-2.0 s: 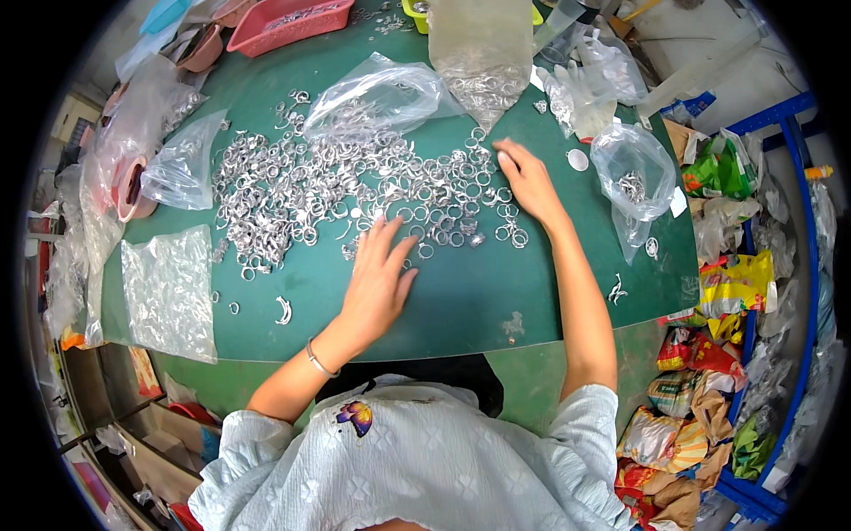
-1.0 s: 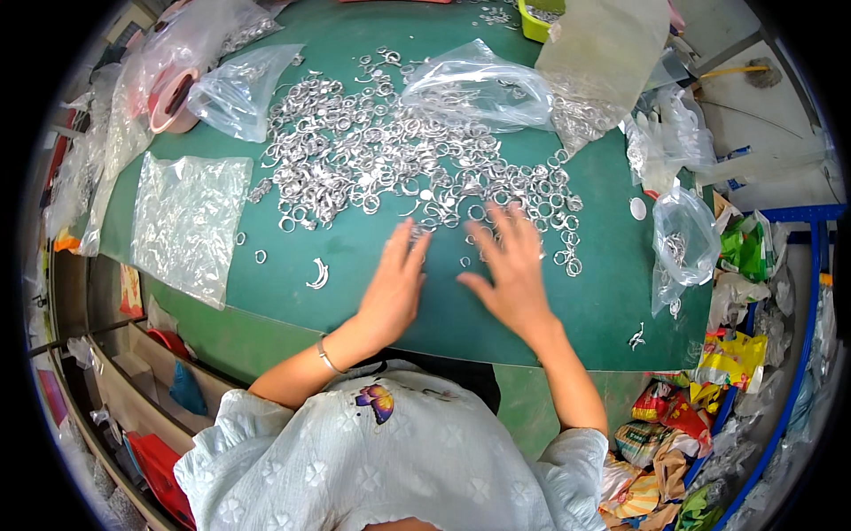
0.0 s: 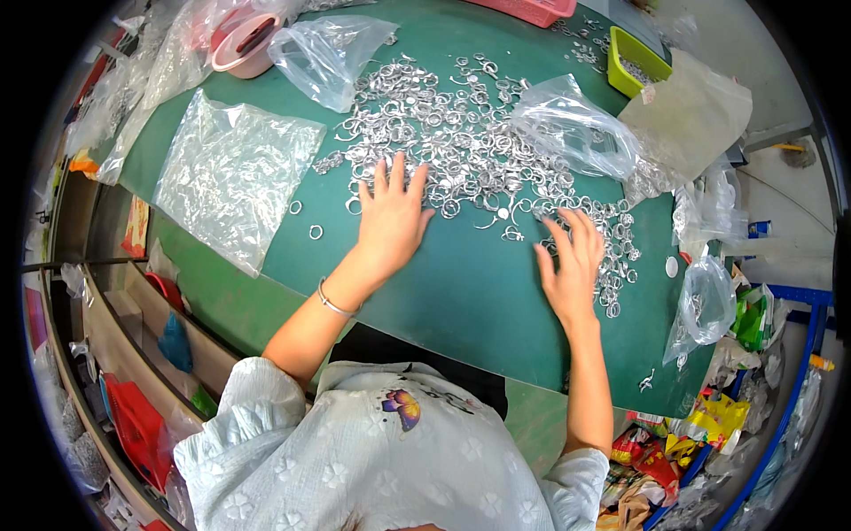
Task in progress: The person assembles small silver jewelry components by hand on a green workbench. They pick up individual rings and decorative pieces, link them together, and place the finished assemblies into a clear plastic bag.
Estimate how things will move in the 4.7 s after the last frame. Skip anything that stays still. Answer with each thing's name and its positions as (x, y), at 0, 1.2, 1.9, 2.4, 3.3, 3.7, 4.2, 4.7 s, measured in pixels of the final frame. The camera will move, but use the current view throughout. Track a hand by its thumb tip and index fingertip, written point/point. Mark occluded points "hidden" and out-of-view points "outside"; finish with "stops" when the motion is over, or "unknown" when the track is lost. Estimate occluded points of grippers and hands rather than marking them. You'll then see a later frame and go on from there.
ornate silver ring: hidden hidden (510, 270) (565, 295) hidden hidden hidden hidden
curved silver piece: hidden hidden hidden (442, 284) (442, 284) (448, 303) (515, 315) (628, 361)
left hand: (421, 211)/(423, 168) (431, 261)/(439, 234) (435, 266)/(446, 241) (425, 274)/(431, 253) (430, 308)/(437, 281) (415, 309)/(421, 282) (411, 310)/(420, 287) (427, 306)/(438, 284)
right hand: (537, 249)/(545, 217) (539, 271)/(539, 259) (503, 282)/(517, 269) (560, 297)/(574, 285) (479, 309)/(488, 292) (446, 307)/(455, 284) (514, 327)/(525, 321) (627, 364)/(634, 363)

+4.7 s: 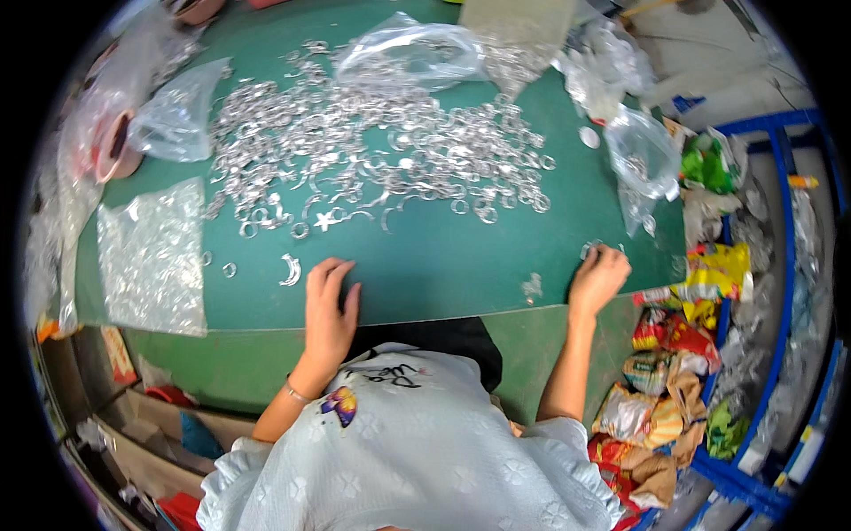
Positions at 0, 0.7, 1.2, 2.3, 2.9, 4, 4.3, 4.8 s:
thin silver ring: hidden (347, 221) (369, 244) (345, 245) stops
curved silver piece: hidden (391, 267) (391, 267) (319, 282) (311, 277) hidden hidden hidden
left hand: (354, 288)/(350, 263) (379, 269)/(385, 239) (363, 262)/(368, 238) (321, 297)/(301, 274) (319, 284)/(308, 267) (336, 288)/(321, 263) (326, 290)/(318, 263) (323, 289)/(312, 266)
right hand: (590, 251)/(597, 247) (462, 234)/(460, 212) (458, 209)/(456, 194) (363, 254)/(365, 245) (430, 216)/(434, 209) (394, 222)/(387, 200) (454, 207)/(450, 196) (408, 211)/(405, 212)

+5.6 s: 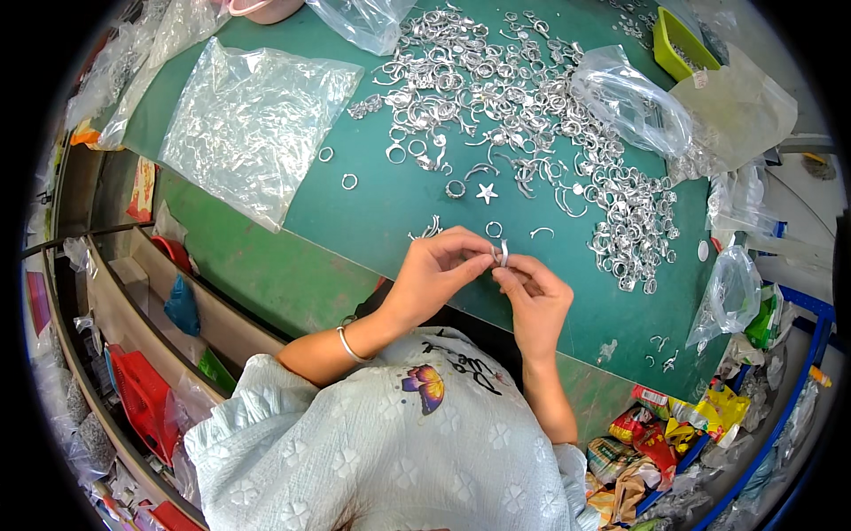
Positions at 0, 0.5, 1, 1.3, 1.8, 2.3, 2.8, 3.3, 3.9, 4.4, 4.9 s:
curved silver piece: (521, 272) (521, 272) (521, 272) (521, 272) (521, 272) (521, 272) (521, 272) (521, 272) (521, 272) (520, 277) (502, 272)
curved silver piece: (503, 252) (482, 250) (490, 262) (485, 258) (489, 269) (456, 246) (417, 221) hidden hidden hidden hidden
curved silver band: (500, 260) (498, 269) (510, 272) (517, 275) (521, 284) (556, 291) (662, 343) stops
curved silver piece: (543, 230) (543, 230) (543, 230) (543, 230) (543, 230) (543, 230) (543, 230) (543, 230) (543, 230) (543, 230) (532, 264)
left hand: (485, 260)/(493, 249) (479, 260)/(490, 248) (486, 273)/(495, 255) (484, 273)/(493, 255) (487, 281)/(498, 265) (452, 260)/(458, 243) (416, 229)/(410, 201) (436, 243)/(435, 211) (472, 272)/(484, 250) (505, 275)/(515, 266) (486, 285)/(498, 257)
right hand: (499, 269)/(499, 254) (497, 276)/(503, 254) (513, 274)/(507, 261) (529, 274)/(515, 261) (531, 283)/(519, 268) (559, 293)/(560, 282) (647, 332)/(656, 332) (551, 248)/(554, 246) (550, 257)/(552, 246) (548, 260)/(558, 261) (533, 269)/(541, 266)

